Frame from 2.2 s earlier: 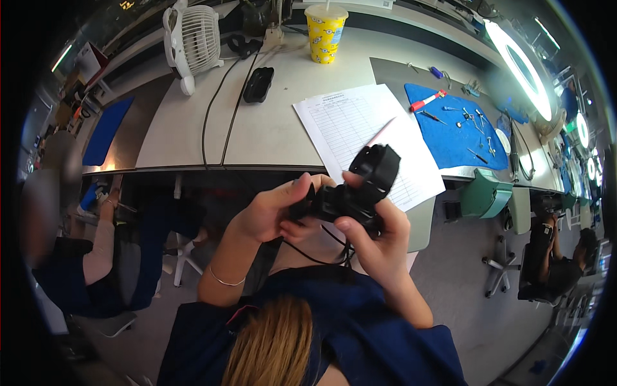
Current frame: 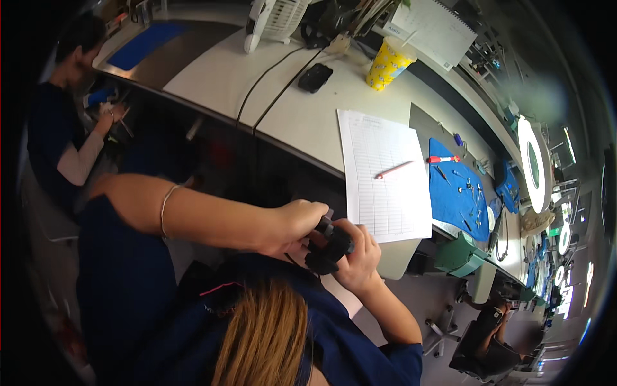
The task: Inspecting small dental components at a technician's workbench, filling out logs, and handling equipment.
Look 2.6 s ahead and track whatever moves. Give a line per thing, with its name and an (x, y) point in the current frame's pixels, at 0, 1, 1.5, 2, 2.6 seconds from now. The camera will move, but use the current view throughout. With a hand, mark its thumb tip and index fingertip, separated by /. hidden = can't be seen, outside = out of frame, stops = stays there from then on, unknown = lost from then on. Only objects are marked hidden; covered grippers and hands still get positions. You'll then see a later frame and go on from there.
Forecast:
black strapped device with cable: (328, 246) outside (352, 31) (345, 49) (345, 49)
small black plastic case: (314, 78) (320, 70) (229, 20) (246, 81) (229, 60)
left hand: (327, 210)/(332, 229) (322, 99)/(324, 82) (228, 38)/(237, 26) (240, 100)/(249, 90) (223, 81)/(230, 75)
right hand: (323, 249)/(331, 229) outside (338, 22)/(349, 23) (327, 56)/(350, 49) (340, 61)/(347, 67)

